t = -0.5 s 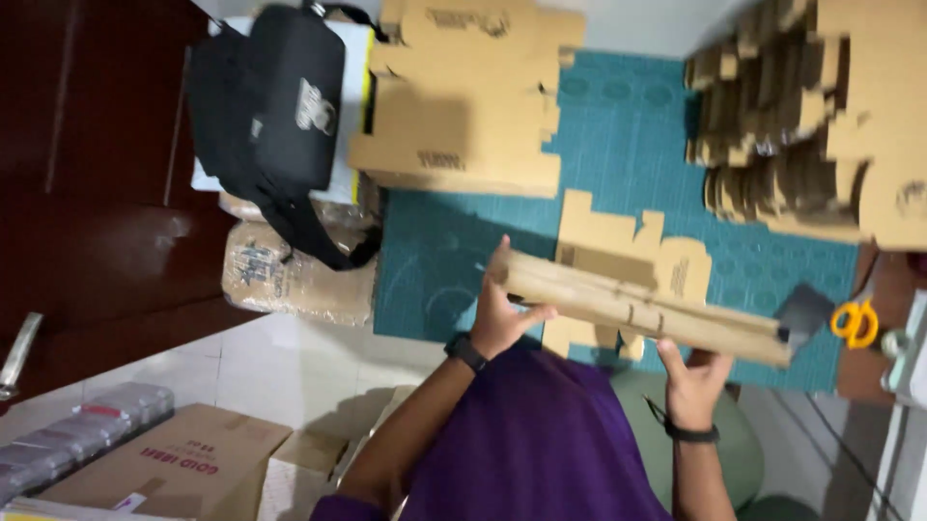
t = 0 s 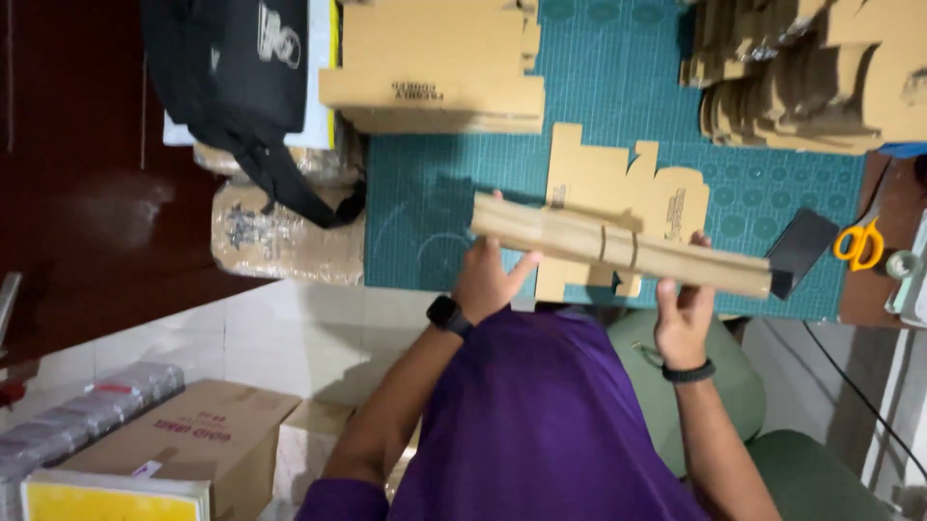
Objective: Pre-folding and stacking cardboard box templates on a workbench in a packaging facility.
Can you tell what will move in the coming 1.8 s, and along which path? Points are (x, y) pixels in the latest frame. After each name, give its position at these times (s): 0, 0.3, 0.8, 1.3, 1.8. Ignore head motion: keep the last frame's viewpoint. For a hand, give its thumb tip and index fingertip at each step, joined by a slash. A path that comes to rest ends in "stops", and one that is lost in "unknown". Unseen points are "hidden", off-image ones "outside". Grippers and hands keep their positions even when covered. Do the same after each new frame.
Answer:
bundle of flat cardboard box templates: (620, 249) (623, 264) (611, 245) (477, 67) outside
left hand: (547, 262)/(503, 209) (535, 265)/(496, 214) (521, 258)/(487, 220) (402, 34)/(369, 23) outside
right hand: (661, 282)/(705, 248) (671, 284)/(712, 254) (660, 274)/(691, 244) (561, 35)/(574, 46) outside

